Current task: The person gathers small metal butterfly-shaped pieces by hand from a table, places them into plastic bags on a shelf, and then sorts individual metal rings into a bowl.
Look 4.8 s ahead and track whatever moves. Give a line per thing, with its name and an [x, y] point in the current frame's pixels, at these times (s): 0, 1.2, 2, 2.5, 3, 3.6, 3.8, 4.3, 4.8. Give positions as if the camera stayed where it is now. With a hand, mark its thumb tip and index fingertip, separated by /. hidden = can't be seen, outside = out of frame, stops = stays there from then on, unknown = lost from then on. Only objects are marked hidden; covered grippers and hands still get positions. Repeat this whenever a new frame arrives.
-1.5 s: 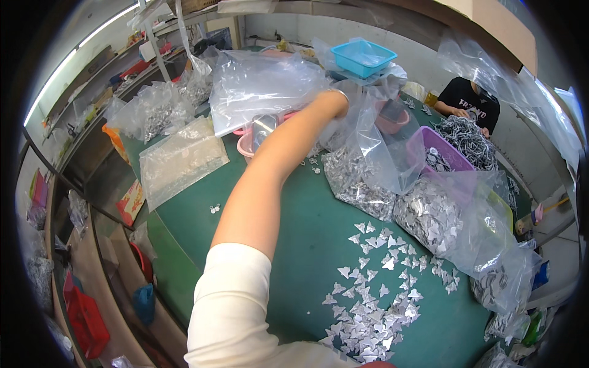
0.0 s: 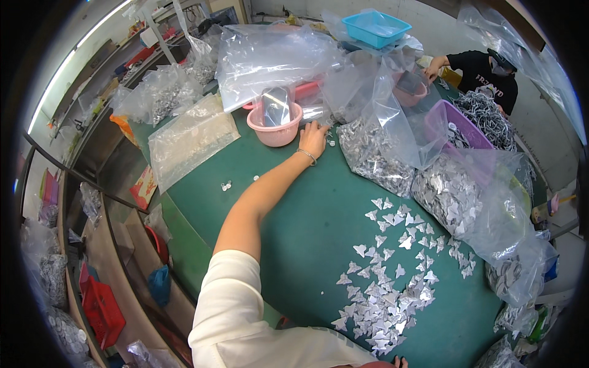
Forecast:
small stack of round metal pieces: [332, 144] [332, 144] [313, 161] [318, 272] [354, 332] [236, 327] [169, 311] [101, 277] [78, 214]
left hand: [325, 136]/[324, 132] [318, 142]/[318, 138] [307, 158]/[318, 162] [315, 265]/[321, 265] [344, 324]/[344, 330] [237, 325]/[249, 328] [176, 308]/[187, 309] [108, 278]/[114, 279] [81, 222]/[84, 218]
right hand: [389, 363]/[398, 357] [395, 364]/[399, 357] [392, 363]/[399, 356] [391, 345]/[397, 337] [343, 330]/[344, 323] [238, 335]/[227, 327] [173, 315]/[161, 309] [101, 279]/[96, 273] [79, 214]/[76, 212]

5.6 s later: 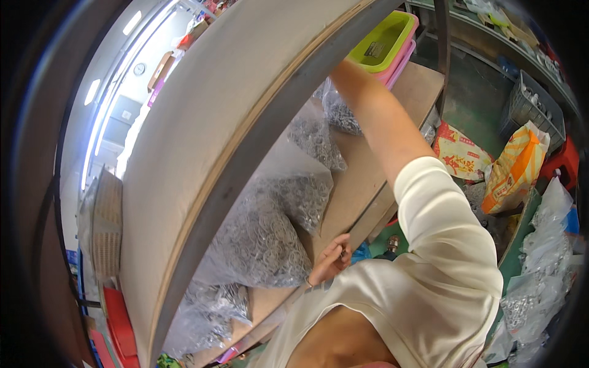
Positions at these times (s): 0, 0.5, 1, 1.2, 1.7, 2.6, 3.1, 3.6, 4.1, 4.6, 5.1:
left hand: [340, 247]/[349, 234] [334, 253]/[344, 240] [363, 227]/[377, 220] [389, 235]/[400, 239] outside outside outside outside outside outside outside
right hand: [307, 60]/[308, 56] [305, 62]/[305, 59] [355, 165]/[350, 153] [393, 246]/[392, 239] outside outside outside outside outside outside outside

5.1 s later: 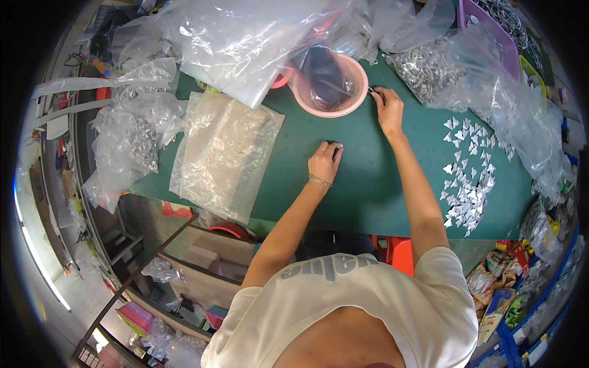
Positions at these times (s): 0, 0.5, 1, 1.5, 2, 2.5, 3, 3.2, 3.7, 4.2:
small oval metal ring: [371, 90] [371, 85] [369, 150] [361, 171] [344, 178] [375, 185] [407, 192] [419, 194] [436, 194] [448, 227]
small round silver disc: [340, 145] [326, 152] [329, 159] [332, 167] [335, 176] [371, 158] hidden hidden hidden hidden
small cluster of silver pieces: hidden hidden [309, 168] [322, 173] [334, 179] [374, 162] [403, 56] [408, 21] hidden hidden
left hand: [340, 148]/[337, 144] [322, 153]/[317, 153] [312, 160]/[311, 161] [324, 173]/[318, 171] [330, 158]/[343, 162] [358, 133]/[380, 135] [393, 30]/[397, 29] [402, 14]/[405, 14] [395, 17]/[394, 11] [428, 217]/[439, 207]
right hand: [374, 93]/[376, 91] [372, 88]/[375, 85] [372, 145]/[370, 147] [364, 168]/[365, 170] [347, 178]/[346, 176] [384, 160]/[382, 149] [398, 187]/[401, 175] [407, 192]/[413, 177] [421, 188]/[426, 172] [427, 218]/[435, 205]

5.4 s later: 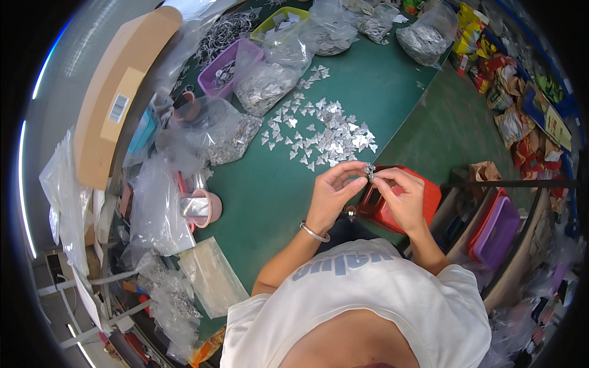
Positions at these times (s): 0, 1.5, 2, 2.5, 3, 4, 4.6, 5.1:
small oval metal ring: [370, 171] [514, 71] [532, 115] [545, 203] [557, 220] [569, 243] [571, 249] [558, 299]
left hand: [364, 180]/[363, 164] [504, 62]/[505, 64] [528, 81]/[529, 84] [560, 139]/[560, 143] [566, 178]/[565, 181] [573, 229]/[571, 230] [577, 233]/[576, 234] unknown
right hand: [375, 180]/[376, 177] [516, 76]/[513, 75] [532, 116]/[530, 116] [545, 201]/[544, 200] [551, 228]/[551, 226] [569, 242]/[568, 241] [571, 249]/[571, 248] [558, 298]/[558, 297]

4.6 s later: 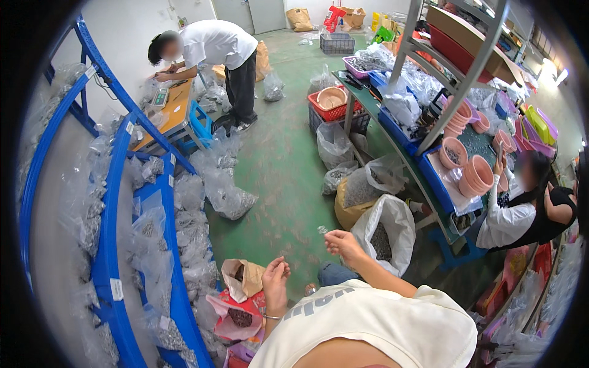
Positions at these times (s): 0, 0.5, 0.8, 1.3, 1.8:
small oval metal ring: [322, 230] [367, 111] [373, 86] hidden hidden
left hand: [282, 264]/[283, 258] [275, 146]/[277, 144] [288, 110]/[290, 110] [328, 83]/[328, 82] [337, 85]/[337, 87]
right hand: [328, 235]/[327, 238] [368, 115]/[366, 117] [373, 88]/[372, 90] [401, 72]/[400, 74] [423, 76]/[423, 78]

